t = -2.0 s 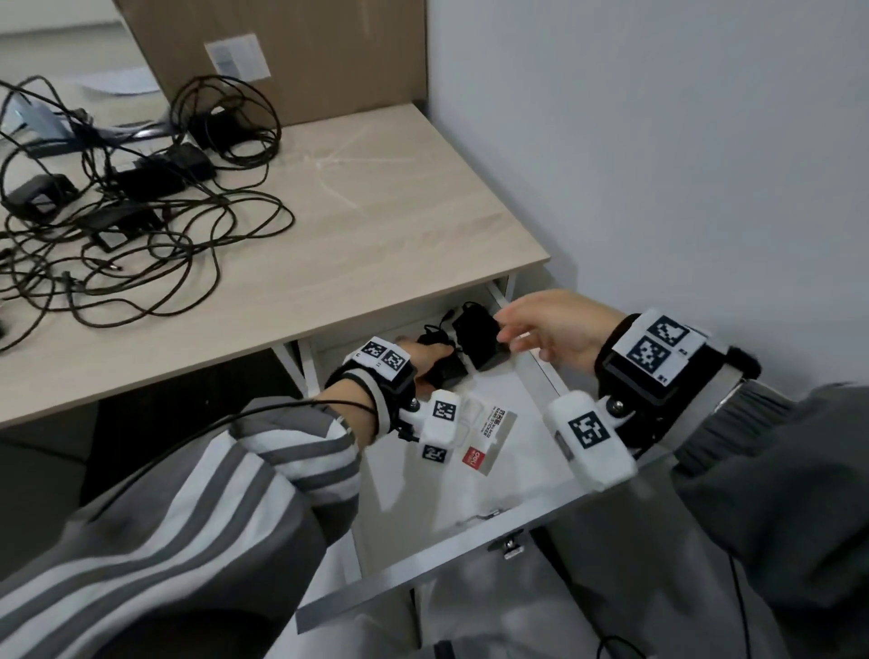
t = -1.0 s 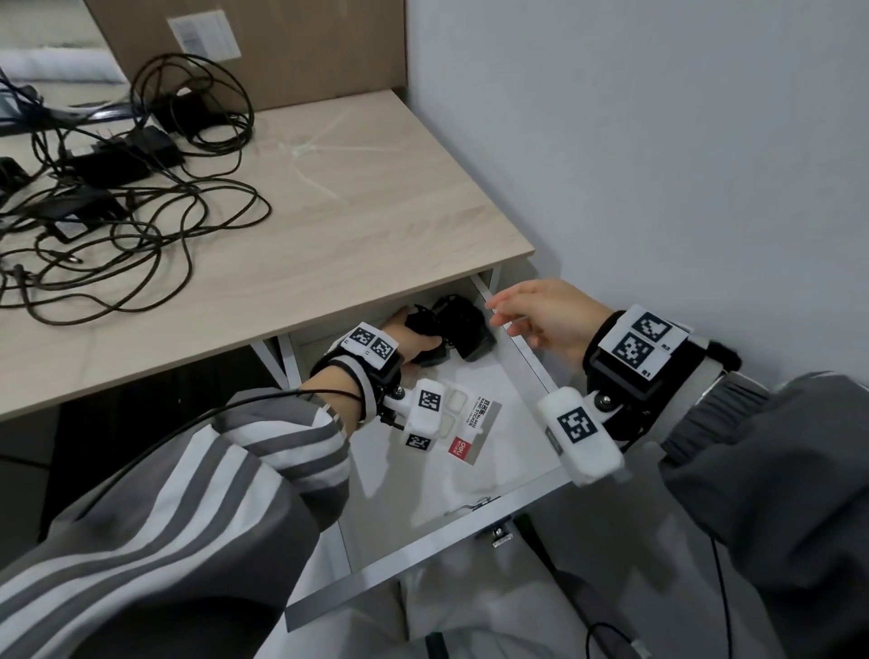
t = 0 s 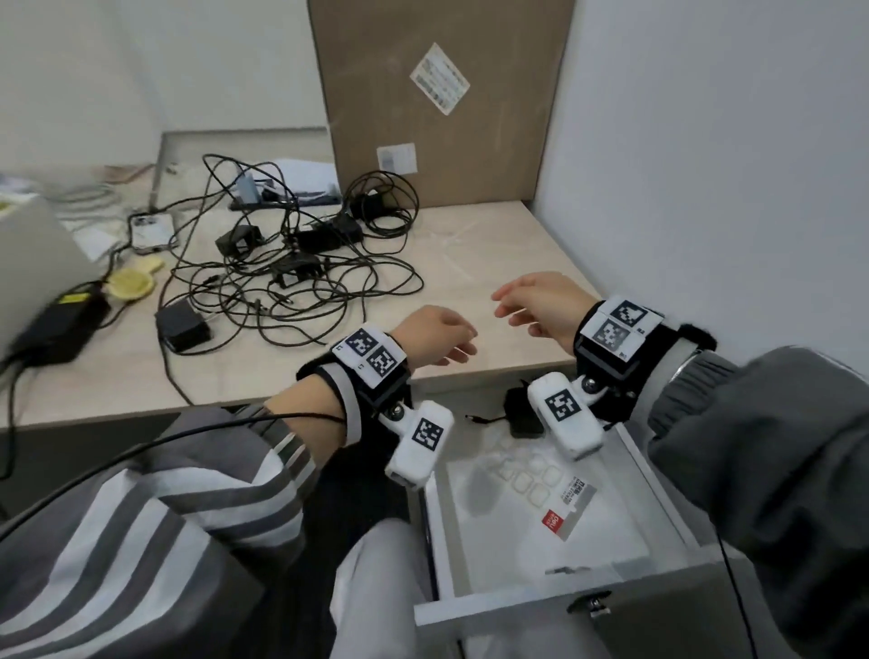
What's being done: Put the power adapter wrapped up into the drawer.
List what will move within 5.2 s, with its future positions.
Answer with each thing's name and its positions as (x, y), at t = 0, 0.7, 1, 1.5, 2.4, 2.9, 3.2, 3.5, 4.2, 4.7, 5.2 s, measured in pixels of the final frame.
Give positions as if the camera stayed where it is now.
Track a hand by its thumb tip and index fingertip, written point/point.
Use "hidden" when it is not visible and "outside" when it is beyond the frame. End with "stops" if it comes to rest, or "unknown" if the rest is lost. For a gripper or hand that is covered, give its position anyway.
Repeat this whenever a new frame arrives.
black power adapter with cord: (182, 326) (190, 292) (194, 280) (307, 158) (674, 100) (721, 106) (646, 142) (572, 202) (387, 235) (317, 182) (261, 139)
left hand: (468, 331)/(478, 335) (226, 329)/(192, 315) (222, 291)/(190, 292) (359, 186)/(320, 150) (387, 286)/(373, 249) (342, 282)/(326, 240) (432, 222)/(428, 220) (549, 144)/(562, 190) (423, 177)/(440, 201) (391, 232)/(383, 209) (292, 80)/(299, 113)
right hand: (505, 299)/(492, 297) (356, 309)/(346, 307) (361, 308)/(350, 307) (321, 129)/(321, 177) (665, 95)/(693, 61) (717, 95)/(766, 68) (633, 144)/(661, 108) (544, 223)/(568, 189) (431, 259)/(424, 261) (409, 85)/(399, 85) (365, 214)/(367, 185)

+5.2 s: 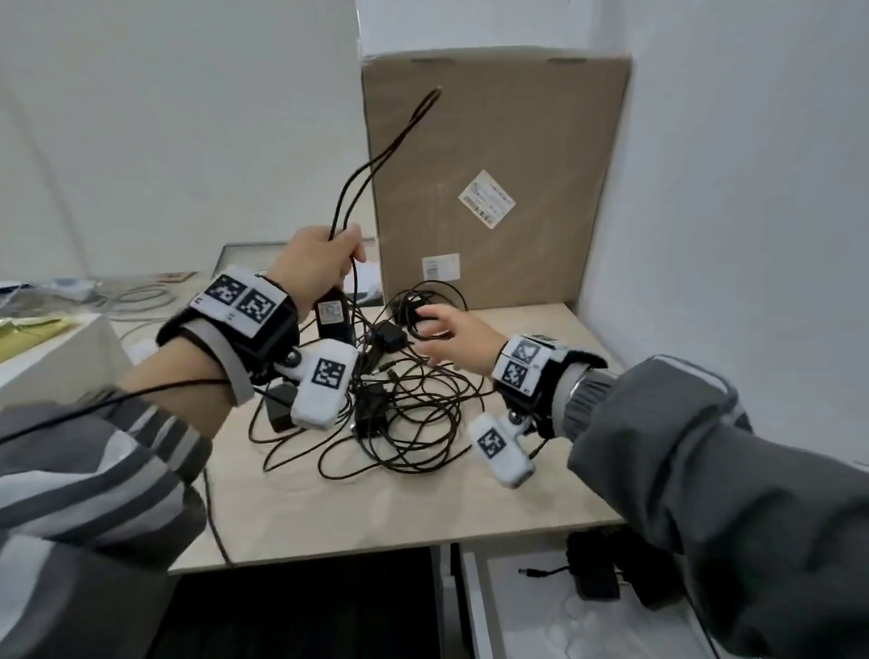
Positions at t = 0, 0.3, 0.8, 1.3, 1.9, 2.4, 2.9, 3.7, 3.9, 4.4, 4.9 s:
black power adapter with cord: (333, 315) (331, 309) (304, 307) (425, 333) (471, 364) (516, 386) (588, 366) (578, 355) (586, 354) (590, 331) (614, 471)
left hand: (356, 227)/(362, 259) (328, 192)/(335, 227) (328, 209)/(347, 221) (490, 253)/(496, 273) (523, 341)/(532, 303) (565, 321)/(566, 319) (582, 317)/(565, 316) (583, 350)/(572, 360) (579, 339)/(595, 357) (587, 304)/(582, 332) (648, 466)/(603, 473)
right hand: (419, 347)/(420, 313) (346, 363)/(347, 363) (414, 121)/(419, 126) (534, 113)/(543, 124) (678, 291)/(687, 300) (574, 332)/(561, 303) (608, 277)/(592, 303) (621, 330)/(604, 346) (608, 345)/(607, 362) (608, 361)/(611, 392) (616, 414)/(669, 405)

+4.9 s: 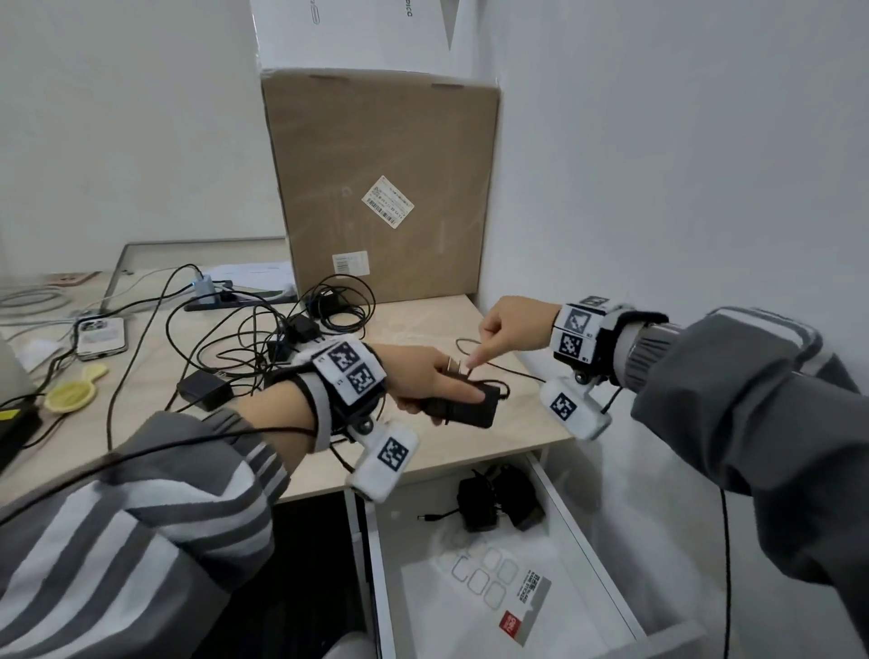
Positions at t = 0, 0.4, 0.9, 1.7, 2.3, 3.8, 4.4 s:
black power adapter with cord: (462, 404) (427, 325) (444, 407) (458, 350) (531, 454) (510, 431) (458, 456)
left hand: (481, 394)/(455, 406) (428, 301)/(427, 334) (450, 390)/(438, 403) (458, 332)/(454, 347) (554, 444)/(526, 451) (532, 407)/(511, 442) (476, 446)/(452, 453)
right hand: (464, 362)/(500, 351) (459, 337)/(448, 355) (465, 364)/(494, 373) (481, 375)/(501, 392) (563, 431)/(568, 430) (539, 437)/(546, 453) (466, 437)/(459, 435)

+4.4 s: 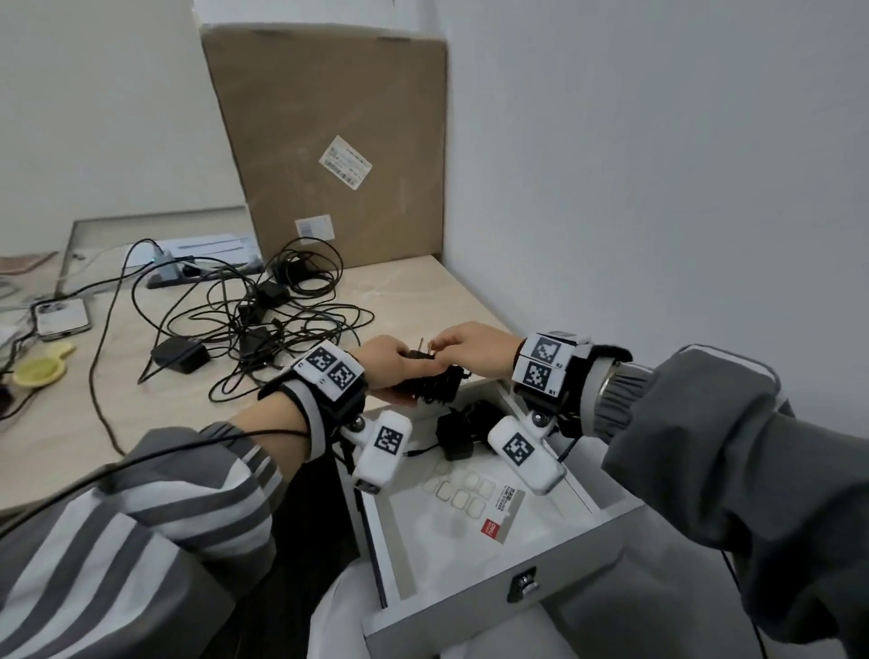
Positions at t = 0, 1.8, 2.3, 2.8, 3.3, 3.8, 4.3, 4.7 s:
black power adapter with cord: (430, 378) (411, 434) (418, 438) (418, 435) (417, 432) (410, 433) stops
left hand: (446, 365)/(425, 378) (407, 430)/(396, 428) (418, 444)/(413, 435) (419, 436)/(411, 436) (418, 438)/(415, 433) (410, 437)/(414, 437) (217, 339)/(237, 337) (169, 358)/(174, 368)
right hand: (437, 358)/(430, 360) (466, 423)/(458, 424) (472, 442)/(467, 438) (454, 446)/(459, 443) (484, 443)/(487, 442) (448, 437)/(450, 445) (295, 348)/(279, 338) (255, 377)/(244, 355)

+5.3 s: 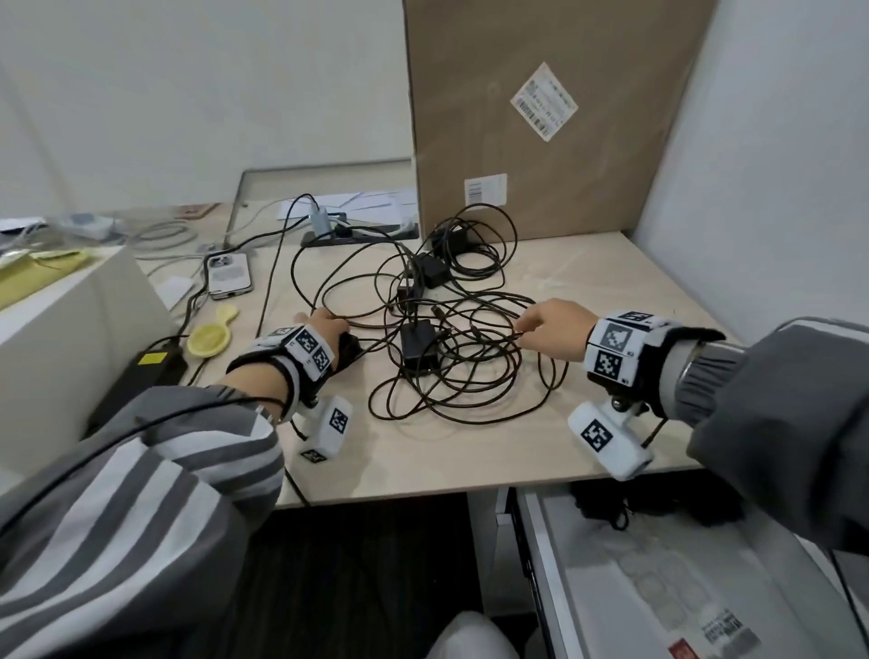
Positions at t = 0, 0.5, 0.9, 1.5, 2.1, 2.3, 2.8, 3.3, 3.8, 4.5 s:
black power adapter with cord: (345, 349) (308, 225) (355, 111) (504, 159) (553, 100) (552, 52) (567, 166) (600, 180) (607, 172) (531, 181)
left hand: (341, 352)/(343, 334) (331, 247)/(295, 220) (383, 127)/(334, 92) (536, 192)/(517, 87) (633, 79)/(606, 53) (636, 23)/(603, 16) (609, 114)/(618, 146) (692, 155)/(673, 188) (679, 126)/(684, 168) (586, 165)/(531, 172)
right hand: (518, 336)/(514, 329) (518, 340)/(516, 321) (531, 289)/(537, 301) (516, 223)/(515, 151) (668, 87)/(674, 94) outside/(741, 1) (691, 97)/(665, 106) (667, 227)/(660, 251) (711, 235)/(709, 284) (644, 176)/(613, 173)

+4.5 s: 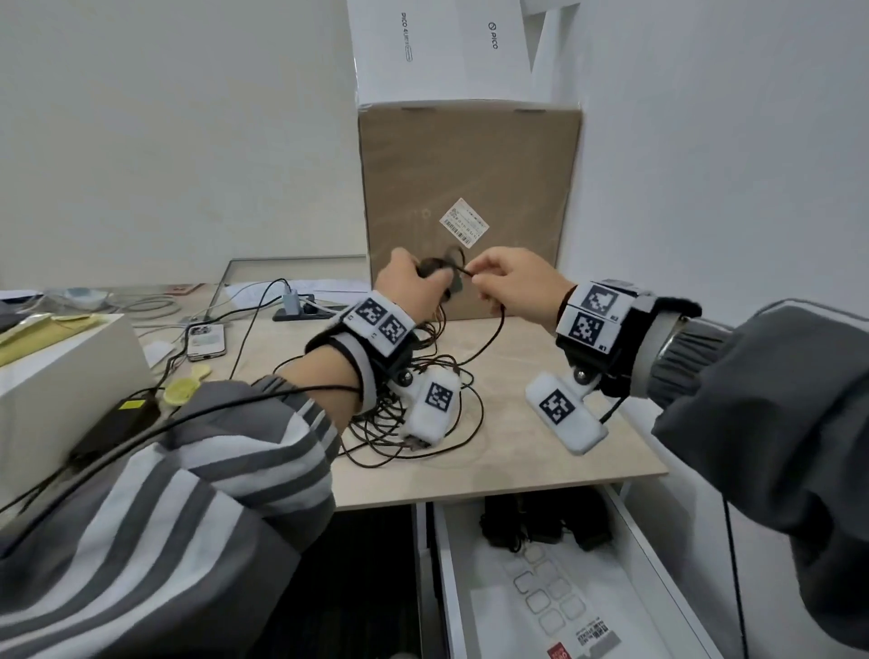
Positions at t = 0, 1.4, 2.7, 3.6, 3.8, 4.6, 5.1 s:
black power adapter with cord: (436, 277) (416, 201) (449, 294) (529, 412) (542, 438) (533, 552) (519, 510)
left hand: (449, 271)/(421, 273) (412, 190)/(418, 200) (460, 288)/(442, 305) (523, 392)/(545, 422) (537, 420)/(555, 461) (539, 507)/(550, 546) (506, 477)/(542, 494)
right hand: (476, 279)/(462, 276) (479, 254)/(495, 282) (485, 306)/(480, 320) (537, 439)/(532, 412) (556, 453)/(547, 420) (537, 524)/(528, 534) (541, 491)/(523, 495)

